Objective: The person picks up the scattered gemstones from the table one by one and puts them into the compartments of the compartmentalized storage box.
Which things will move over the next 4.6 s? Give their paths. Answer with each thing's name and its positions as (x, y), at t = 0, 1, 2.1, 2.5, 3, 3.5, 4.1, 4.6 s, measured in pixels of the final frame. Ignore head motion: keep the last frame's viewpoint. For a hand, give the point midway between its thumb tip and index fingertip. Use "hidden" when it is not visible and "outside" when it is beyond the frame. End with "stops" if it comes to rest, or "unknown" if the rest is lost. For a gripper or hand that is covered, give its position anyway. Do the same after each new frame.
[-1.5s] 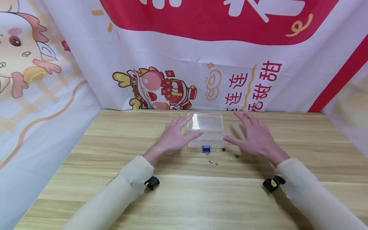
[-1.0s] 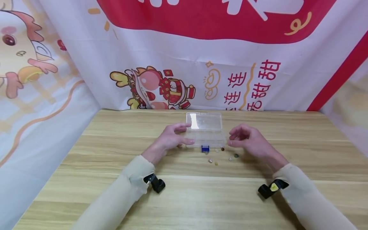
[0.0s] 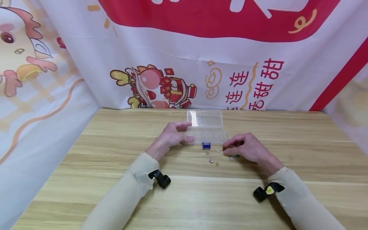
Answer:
dark red gemstone: (224, 149) (226, 149) (223, 130) (222, 130) (222, 130) (222, 130) (221, 131) (221, 133)
right hand: (221, 149) (223, 149) (220, 131) stops

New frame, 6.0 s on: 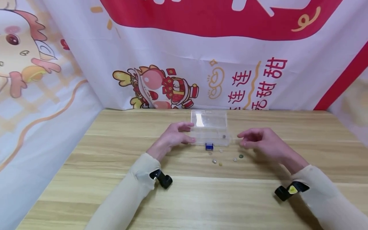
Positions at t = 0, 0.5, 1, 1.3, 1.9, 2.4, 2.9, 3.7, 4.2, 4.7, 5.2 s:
green gemstone: (241, 156) (241, 156) (240, 156) (240, 155) (238, 149) (233, 135) (225, 128) (215, 128) stops
right hand: (236, 140) (236, 154) (236, 156) (236, 156) (235, 148) (230, 135) (223, 129) (213, 128) stops

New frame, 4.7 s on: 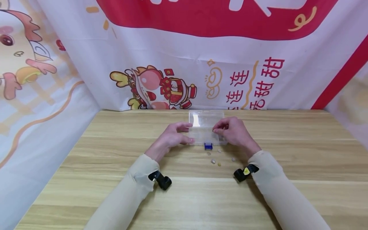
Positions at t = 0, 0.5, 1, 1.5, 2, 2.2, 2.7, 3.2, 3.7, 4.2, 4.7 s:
right hand: (211, 131) (211, 131) (211, 131) (211, 131) (214, 130) (219, 130) (229, 143) (230, 159) (231, 160) (230, 158) (229, 155)

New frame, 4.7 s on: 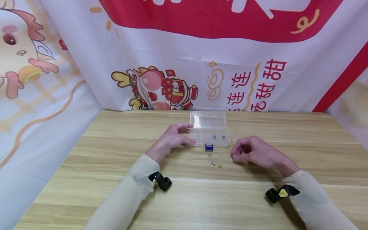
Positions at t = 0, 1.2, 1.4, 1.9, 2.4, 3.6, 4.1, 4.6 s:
pale blue-white gemstone: (232, 157) (211, 128) (209, 128) (206, 130) (205, 130) (205, 131) hidden hidden
right hand: (230, 156) (209, 130) (207, 130) (203, 131) (203, 132) (202, 133) (203, 132) (210, 136)

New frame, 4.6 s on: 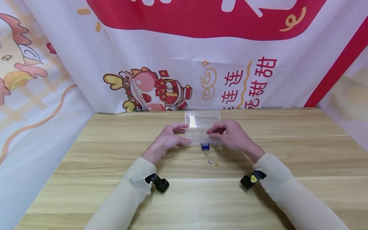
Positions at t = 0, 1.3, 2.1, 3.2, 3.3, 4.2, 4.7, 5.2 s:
small clear gemstone: hidden (215, 152) (215, 148) (195, 129) (193, 129) (193, 130) (192, 130) hidden
right hand: (206, 135) (212, 154) (213, 149) (192, 131) stops

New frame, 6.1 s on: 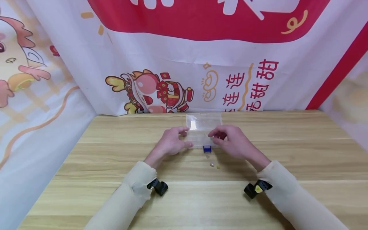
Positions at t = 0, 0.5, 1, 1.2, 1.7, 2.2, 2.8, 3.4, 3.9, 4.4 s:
yellow gemstone: (218, 167) (218, 166) (217, 166) (217, 166) (216, 166) (218, 154) (225, 138) (222, 138) stops
right hand: (209, 139) (212, 160) (213, 166) (213, 167) (213, 167) (216, 155) (223, 139) (220, 138) stops

